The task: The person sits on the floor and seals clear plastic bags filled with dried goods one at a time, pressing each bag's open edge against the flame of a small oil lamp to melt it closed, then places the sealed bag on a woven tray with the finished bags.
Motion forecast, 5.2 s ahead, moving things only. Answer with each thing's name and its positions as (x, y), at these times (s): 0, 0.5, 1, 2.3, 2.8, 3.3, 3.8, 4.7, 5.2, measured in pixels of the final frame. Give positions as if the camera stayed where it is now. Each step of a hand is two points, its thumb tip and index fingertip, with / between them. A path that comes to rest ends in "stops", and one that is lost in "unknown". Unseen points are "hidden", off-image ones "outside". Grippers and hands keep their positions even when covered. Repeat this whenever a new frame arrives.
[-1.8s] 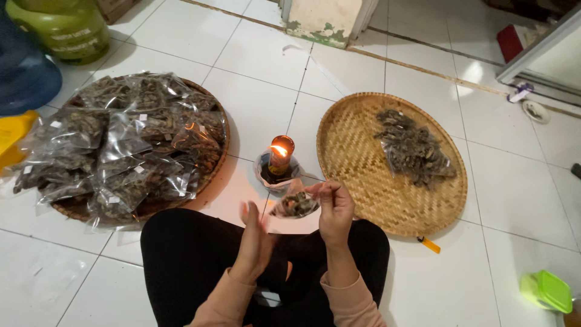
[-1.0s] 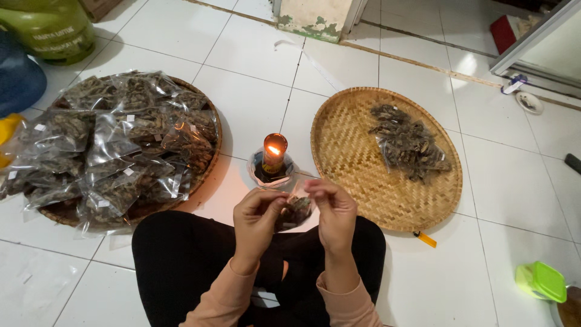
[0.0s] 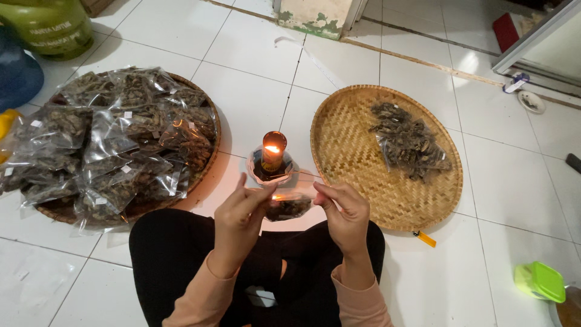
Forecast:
clear plastic bag of dried goods: (290, 204) (292, 208) (296, 216) (293, 218) (301, 221) (296, 227) (300, 232) (306, 223) (301, 222)
left hand: (272, 199)/(275, 185) (283, 213)/(286, 193) (286, 212)/(292, 203) (268, 204)/(276, 194) (283, 210)/(292, 191) (283, 222)/(288, 201) (283, 224)/(291, 209) (276, 219)/(286, 210) (269, 208)/(277, 188)
right hand: (316, 196)/(317, 184) (314, 200)/(305, 194) (309, 208)/(308, 202) (323, 203)/(318, 204) (326, 203)/(319, 203) (310, 205)/(312, 209) (325, 210)/(316, 212) (320, 204)/(322, 207) (328, 201)/(326, 205)

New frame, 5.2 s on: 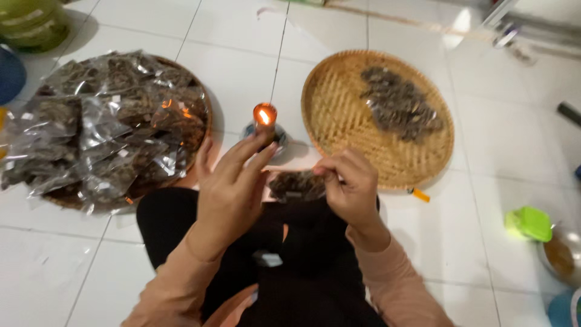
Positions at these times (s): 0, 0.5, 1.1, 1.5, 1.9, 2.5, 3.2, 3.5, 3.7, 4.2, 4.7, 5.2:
clear plastic bag of dried goods: (296, 185) (304, 197) (301, 193) (305, 197) (311, 192) (316, 193) (289, 202) (297, 197) (294, 190) (285, 192) (272, 178) (270, 176)
left hand: (264, 173)/(270, 153) (293, 178)/(293, 174) (290, 179)/(291, 176) (292, 181)/(293, 175) (271, 179)/(271, 177) (311, 173)/(309, 167) (274, 189)/(274, 186) (282, 185)/(285, 183) (282, 174)/(279, 173) (280, 169)/(277, 162) (261, 151)/(260, 151) (258, 150)/(257, 151)
right hand: (320, 163)/(319, 167) (306, 176)/(307, 165) (308, 170)/(305, 171) (316, 170)/(317, 170) (333, 166)/(337, 169) (322, 165)/(328, 166) (357, 152)/(356, 153) (304, 180)/(302, 172) (302, 170)/(297, 167) (293, 161)/(288, 161) (277, 149)/(272, 148) (271, 146)/(268, 146)

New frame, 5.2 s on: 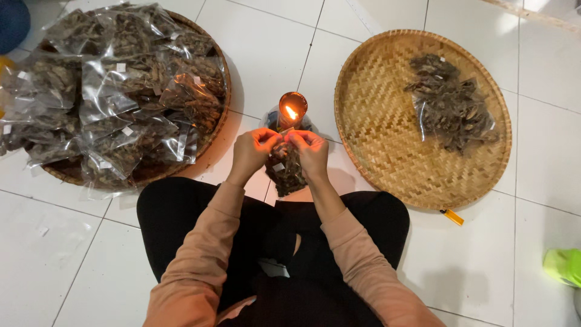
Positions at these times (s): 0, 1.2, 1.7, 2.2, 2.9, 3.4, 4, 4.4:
clear plastic bag of dried goods: (287, 167) (286, 164) (287, 165) (286, 161) (289, 159) (290, 157) (293, 156) (295, 154)
left hand: (278, 138)/(277, 138) (264, 140)/(262, 144) (278, 137)/(278, 137) (276, 135)/(275, 137) (276, 134)/(273, 136) (277, 132)/(274, 134) (281, 130)/(278, 133) (281, 130)/(278, 132)
right hand: (293, 133)/(290, 133) (294, 131)/(291, 132) (293, 133)/(289, 134) (293, 131)/(289, 132) (298, 128)/(296, 130) (300, 128)/(297, 129) (304, 127)/(301, 128) (308, 126)/(305, 126)

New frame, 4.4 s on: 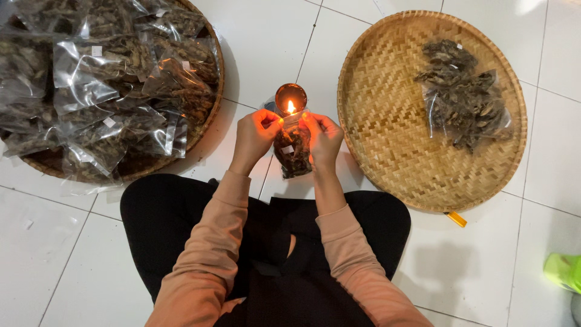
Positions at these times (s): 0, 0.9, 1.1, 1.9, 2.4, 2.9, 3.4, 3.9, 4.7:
clear plastic bag of dried goods: (293, 146) (296, 144) (298, 143) (300, 145) (302, 145) (305, 144) (308, 144) (310, 144) (314, 144)
left hand: (280, 120)/(277, 122) (282, 119)/(279, 122) (282, 117)/(279, 118) (277, 118)/(272, 113) (275, 119)/(265, 111) (277, 119)/(264, 115) (279, 119)/(266, 115) (280, 119)/(268, 117) (284, 118)/(267, 121)
right hand: (308, 116)/(306, 116) (316, 113)/(314, 113) (318, 111)/(316, 111) (322, 111)/(320, 110) (323, 111)/(322, 111) (328, 110)/(327, 110) (331, 110)/(332, 109) (336, 109)/(335, 109) (342, 110)/(342, 112)

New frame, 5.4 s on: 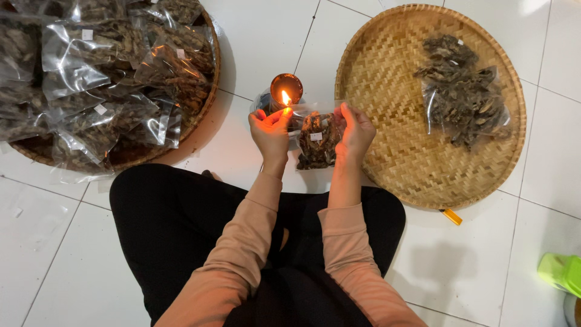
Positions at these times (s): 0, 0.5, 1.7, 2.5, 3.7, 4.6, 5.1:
clear plastic bag of dried goods: (316, 137) (315, 137) (306, 135) (299, 136) (282, 142) (291, 137) (298, 135)
left hand: (287, 111)/(269, 114) (285, 111)/(268, 114) (274, 112)/(258, 114) (264, 116)/(247, 118) (243, 128)/(227, 133) (256, 117)/(239, 118) (265, 112)/(247, 113)
right hand: (346, 104)/(345, 107) (345, 104)/(344, 106) (332, 101)/(332, 102) (320, 102)/(318, 103) (297, 107)/(294, 109) (311, 101)/(309, 103) (321, 97)/(319, 99)

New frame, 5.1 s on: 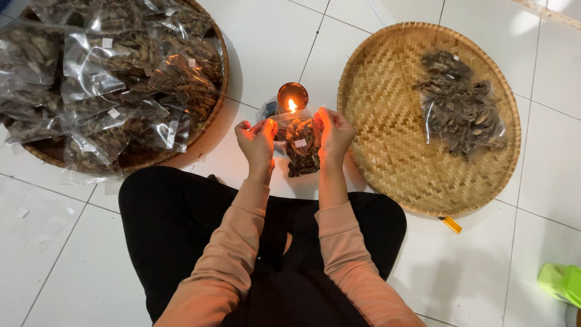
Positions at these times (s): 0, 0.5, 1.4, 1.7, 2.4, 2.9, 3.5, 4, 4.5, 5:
clear plastic bag of dried goods: (300, 144) (309, 142) (308, 141) (296, 141) (277, 148) (301, 166) (306, 174) (304, 180) (307, 185) (279, 190)
left hand: (269, 121)/(251, 121) (280, 117)/(262, 117) (278, 114)/(260, 113) (266, 116)/(246, 117) (239, 132)/(221, 136) (269, 148)/(271, 143) (286, 161)/(291, 133) (299, 174)/(300, 163) (301, 183)/(310, 160) (282, 193)/(279, 159)
right hand: (323, 107)/(321, 109) (334, 109)/(332, 110) (332, 107)/(330, 110) (318, 106)/(316, 109) (293, 118)/(290, 119) (341, 143)/(336, 141) (343, 152)/(339, 150) (336, 162)/(333, 161) (320, 170)/(319, 166) (294, 177)/(294, 173)

